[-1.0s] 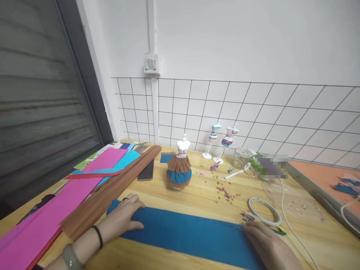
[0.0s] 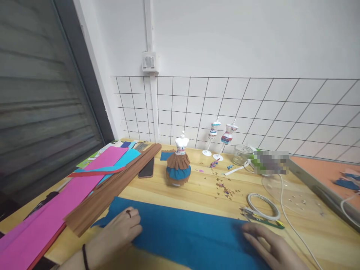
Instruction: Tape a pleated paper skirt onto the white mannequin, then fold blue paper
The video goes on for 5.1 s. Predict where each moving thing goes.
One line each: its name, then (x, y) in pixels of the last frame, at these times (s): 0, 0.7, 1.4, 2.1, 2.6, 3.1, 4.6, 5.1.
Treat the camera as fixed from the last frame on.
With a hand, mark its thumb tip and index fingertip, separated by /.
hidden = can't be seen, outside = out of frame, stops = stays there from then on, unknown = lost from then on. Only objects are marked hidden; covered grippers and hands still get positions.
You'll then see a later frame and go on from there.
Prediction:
large blue paper sheet: (186, 236) (175, 239) (184, 213) (180, 214) (181, 209) stops
left hand: (126, 231)/(134, 240) (138, 206)/(139, 207) (150, 200)/(157, 186) (147, 226)/(154, 233) (127, 227)/(144, 224) (130, 207)/(126, 214) (121, 198)/(121, 188) (121, 200)/(122, 191)
right hand: (247, 237)/(243, 235) (235, 226)/(235, 233) (232, 217)/(228, 205) unknown

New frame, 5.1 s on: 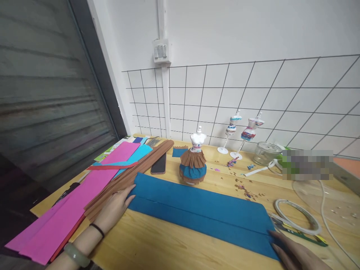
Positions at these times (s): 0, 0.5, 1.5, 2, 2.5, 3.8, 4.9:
left hand: (135, 195)/(136, 185) (135, 196)/(136, 187) (135, 196)/(134, 188) (135, 195)/(135, 186) (136, 195)/(135, 185) (134, 194)/(134, 184) (155, 209)/(159, 195)

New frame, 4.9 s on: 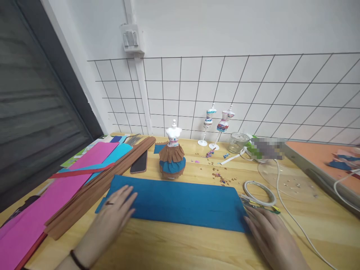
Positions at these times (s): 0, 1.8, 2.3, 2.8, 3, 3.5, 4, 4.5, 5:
left hand: (134, 211)/(138, 195) (120, 225)/(115, 201) (171, 246)/(171, 208) unknown

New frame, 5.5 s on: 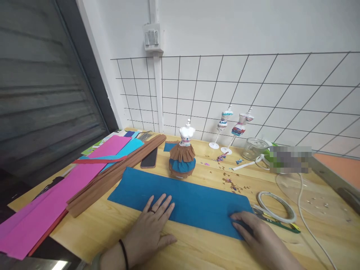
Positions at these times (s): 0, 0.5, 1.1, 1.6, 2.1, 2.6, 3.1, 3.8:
left hand: (173, 238)/(177, 206) (173, 239)/(177, 205) (174, 227)/(175, 198) (154, 221)/(157, 218) (141, 209)/(143, 203) (127, 206)/(130, 197) (118, 201)/(122, 187) (118, 200)/(120, 188)
right hand: (235, 223)/(230, 222) (233, 223)/(229, 220) (234, 242)/(241, 249) (242, 234)/(245, 243) (255, 244)/(250, 237) (257, 245)/(254, 238) (260, 244)/(255, 237) (262, 246)/(257, 236)

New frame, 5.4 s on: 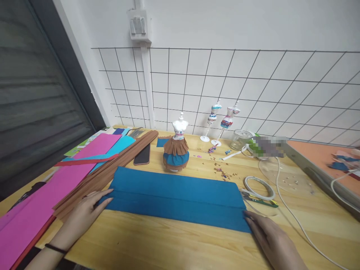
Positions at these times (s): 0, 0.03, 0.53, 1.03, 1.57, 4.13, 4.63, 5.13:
left hand: (112, 200)/(113, 190) (112, 200)/(113, 190) (109, 200)/(111, 191) (105, 196)/(112, 183) outside/(207, 218) (152, 180)/(147, 168) (166, 170)/(168, 158) (171, 170)/(173, 162)
right hand: (248, 223)/(245, 216) (248, 223)/(245, 216) (247, 223)/(244, 216) (247, 221)/(247, 214) (248, 221)/(247, 214) (217, 177)/(210, 174) (211, 186)/(204, 181) (211, 186)/(205, 182)

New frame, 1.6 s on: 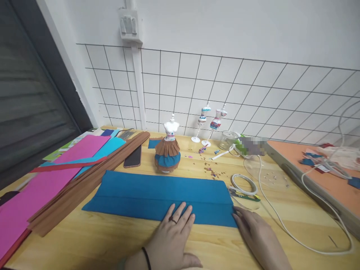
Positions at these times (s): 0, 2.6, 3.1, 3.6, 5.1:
left hand: (199, 268)/(198, 217) (143, 183)/(138, 170) (158, 172)/(160, 159) (163, 171)/(165, 163) (144, 180)/(144, 177)
right hand: (236, 216)/(235, 210) (207, 176)/(201, 174) (202, 185)/(195, 181) (202, 185)/(197, 182) (211, 184)/(209, 186)

